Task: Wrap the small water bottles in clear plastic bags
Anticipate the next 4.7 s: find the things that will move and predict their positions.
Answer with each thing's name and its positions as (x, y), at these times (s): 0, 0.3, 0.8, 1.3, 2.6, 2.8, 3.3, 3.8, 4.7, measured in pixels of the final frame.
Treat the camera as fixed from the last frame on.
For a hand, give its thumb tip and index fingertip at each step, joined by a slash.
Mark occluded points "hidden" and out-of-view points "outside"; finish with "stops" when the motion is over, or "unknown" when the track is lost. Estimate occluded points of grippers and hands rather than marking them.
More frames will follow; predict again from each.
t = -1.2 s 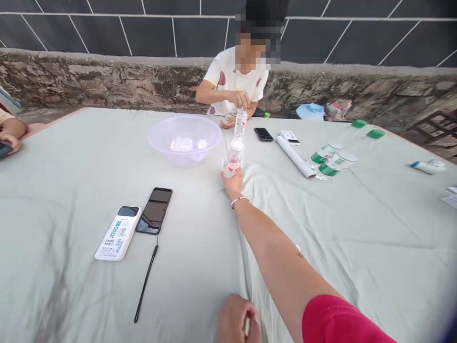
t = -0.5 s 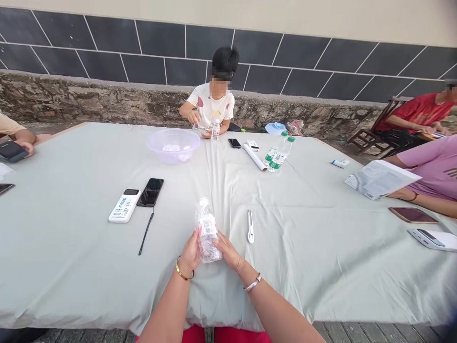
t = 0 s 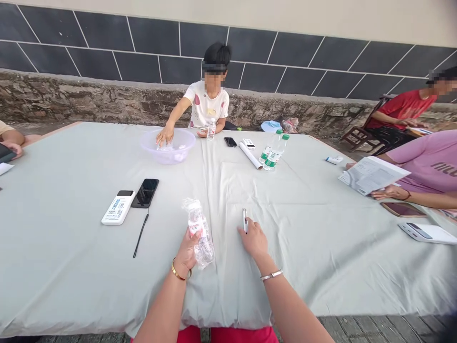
small water bottle with red label: (199, 235) (202, 236) (199, 234) (203, 235) (203, 234) (201, 232) (202, 229) (198, 237) (187, 233)
clear plastic wrap: (199, 232) (201, 234) (200, 232) (203, 233) (205, 240) (209, 239) (212, 242) (212, 247) (203, 243)
white utility knife: (245, 221) (230, 216) (242, 259) (246, 222) (250, 226) stops
left hand: (199, 229)/(201, 219) (198, 228)/(202, 222) (194, 225)/(202, 226) (200, 228)/(202, 220) (208, 228)/(202, 222) (201, 224)/(200, 221) (208, 225)/(204, 221) (198, 226)/(193, 221) (190, 228)/(182, 220)
right hand: (243, 226)/(246, 217) (235, 222)/(229, 216) (245, 255)/(239, 251) (246, 231)/(244, 222) (216, 237)/(222, 225) (227, 239)/(226, 229) (234, 240)/(230, 238) (235, 245)/(227, 241) (236, 234)/(227, 226)

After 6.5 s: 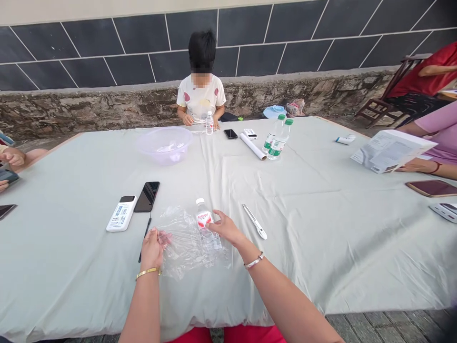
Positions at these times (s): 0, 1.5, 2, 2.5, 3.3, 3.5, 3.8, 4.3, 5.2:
small water bottle with red label: (205, 224) (232, 193) (232, 193) (232, 193) (232, 193) (232, 193) (232, 193) (235, 188) (225, 147)
clear plastic wrap: (189, 242) (187, 250) (177, 258) (155, 258) (199, 243) (192, 230) (189, 220) (162, 144) (163, 148)
left hand: (159, 226)/(159, 231) (166, 235)/(166, 222) (166, 239)/(164, 248) (175, 232)/(174, 222) (195, 235)/(194, 231) (192, 221)/(189, 217) (196, 208)/(190, 203) (171, 145)/(161, 138) (209, 208)/(211, 200)
right hand: (207, 224)/(212, 210) (216, 230)/(215, 233) (197, 233)/(199, 207) (191, 259)/(185, 217) (208, 226)/(204, 222) (204, 230)/(201, 228) (220, 222)/(220, 211) (227, 193)/(232, 189) (222, 179)/(226, 173)

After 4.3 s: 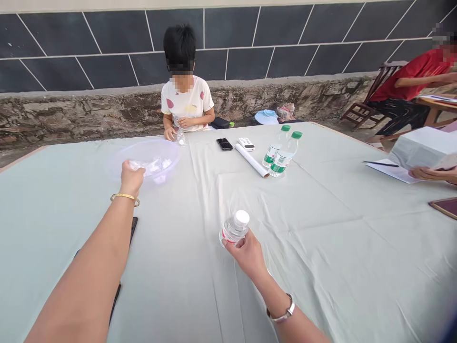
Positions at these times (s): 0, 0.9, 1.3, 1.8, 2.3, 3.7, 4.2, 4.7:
small water bottle with red label: (235, 229) (198, 129) stops
small water bottle with red label: hidden hidden hidden hidden hidden (184, 179) (185, 178) (209, 265)
clear plastic wrap: hidden hidden hidden hidden hidden (184, 178) (185, 176) (207, 264)
left hand: (147, 171)/(133, 160) (202, 265)/(203, 249) (214, 330)/(215, 305) (216, 330)/(212, 299) (216, 330)/(212, 299) (224, 330)/(221, 308) (226, 329)/(223, 309) (187, 315)/(185, 292)
right hand: (225, 237)/(231, 228) (216, 208)/(221, 199) (214, 279)/(208, 262) (215, 276)/(206, 261) (215, 277)/(206, 261) (187, 210)/(184, 195) (188, 197)/(184, 191) (235, 265)/(228, 258)

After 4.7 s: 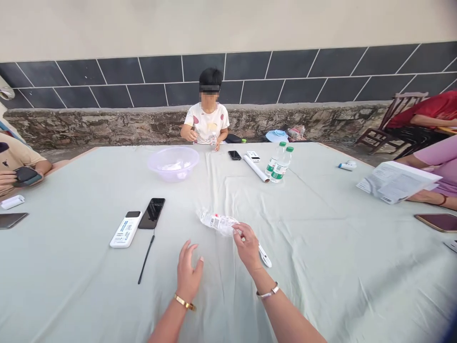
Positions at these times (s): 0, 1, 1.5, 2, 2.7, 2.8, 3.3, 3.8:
small water bottle with red label: (218, 223) (216, 242) (215, 251) (214, 254) (215, 253) (216, 249) (192, 244) (188, 254)
clear plastic wrap: (216, 222) (216, 241) (215, 251) (215, 256) (217, 253) (218, 244) (210, 246) (214, 257)
white utility knife: (264, 255) (244, 232) (252, 258) (260, 237) stops
right hand: (235, 229)/(230, 226) (251, 238)/(250, 238) (259, 260)/(255, 262) (234, 241)/(235, 240) (224, 246)/(227, 258) (225, 246)/(228, 258) (233, 245)/(237, 257) (250, 251)/(251, 261)

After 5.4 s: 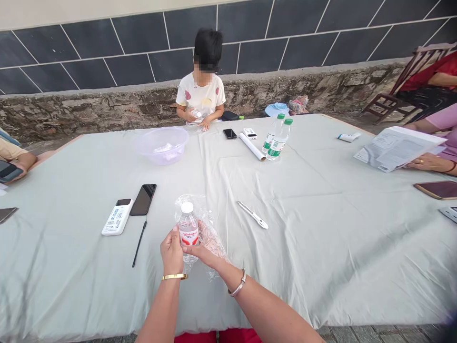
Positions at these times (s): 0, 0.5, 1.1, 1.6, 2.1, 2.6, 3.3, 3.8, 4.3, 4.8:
small water bottle with red label: (189, 232) (196, 237) (232, 186) (229, 185) (229, 185) (229, 185) (229, 185) (229, 173) (228, 150) (225, 152)
clear plastic wrap: (202, 234) (194, 233) (185, 223) (177, 217) (173, 255) (181, 222) (184, 203) (169, 172) (159, 150) (159, 150)
left hand: (178, 226)/(185, 228) (165, 225)/(170, 230) (164, 235)/(166, 235) (182, 229)/(184, 227) (155, 219)/(158, 221) (172, 215)/(173, 218) (188, 192)/(183, 192) unknown
right hand: (180, 249)/(188, 225) (201, 250)/(190, 233) (222, 195)/(234, 183) (213, 216)/(222, 194) (197, 280)/(199, 271) (200, 244)/(201, 240) (227, 203)/(235, 190) (224, 181)/(231, 176) (223, 158)/(233, 152) (226, 174)/(232, 167)

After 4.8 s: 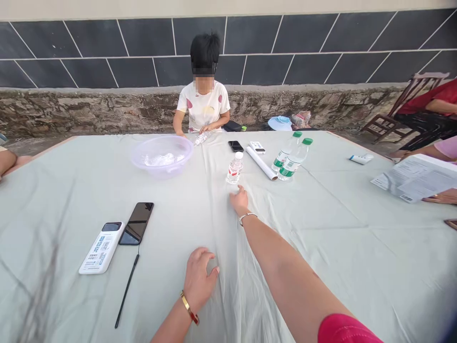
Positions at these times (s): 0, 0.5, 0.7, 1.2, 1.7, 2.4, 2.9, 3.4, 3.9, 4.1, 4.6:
left hand: (215, 268)/(216, 259) (216, 296)/(213, 278) (205, 292)/(200, 274) (208, 284)/(198, 261) (208, 288)/(196, 262) (206, 293)/(192, 267) (199, 284)/(191, 264) (224, 280)/(221, 277) (203, 273)/(205, 269) (206, 280)/(211, 279) (207, 280)/(213, 283)
right hand: (232, 194)/(239, 186) (218, 231)/(221, 218) (218, 237)/(222, 224) (221, 246)/(226, 230) (228, 268)/(235, 248) (230, 284)/(238, 259) (223, 301)/(219, 272) (216, 313)/(205, 288) (214, 259)/(207, 249) (205, 246)/(200, 237) (203, 220)/(203, 206)

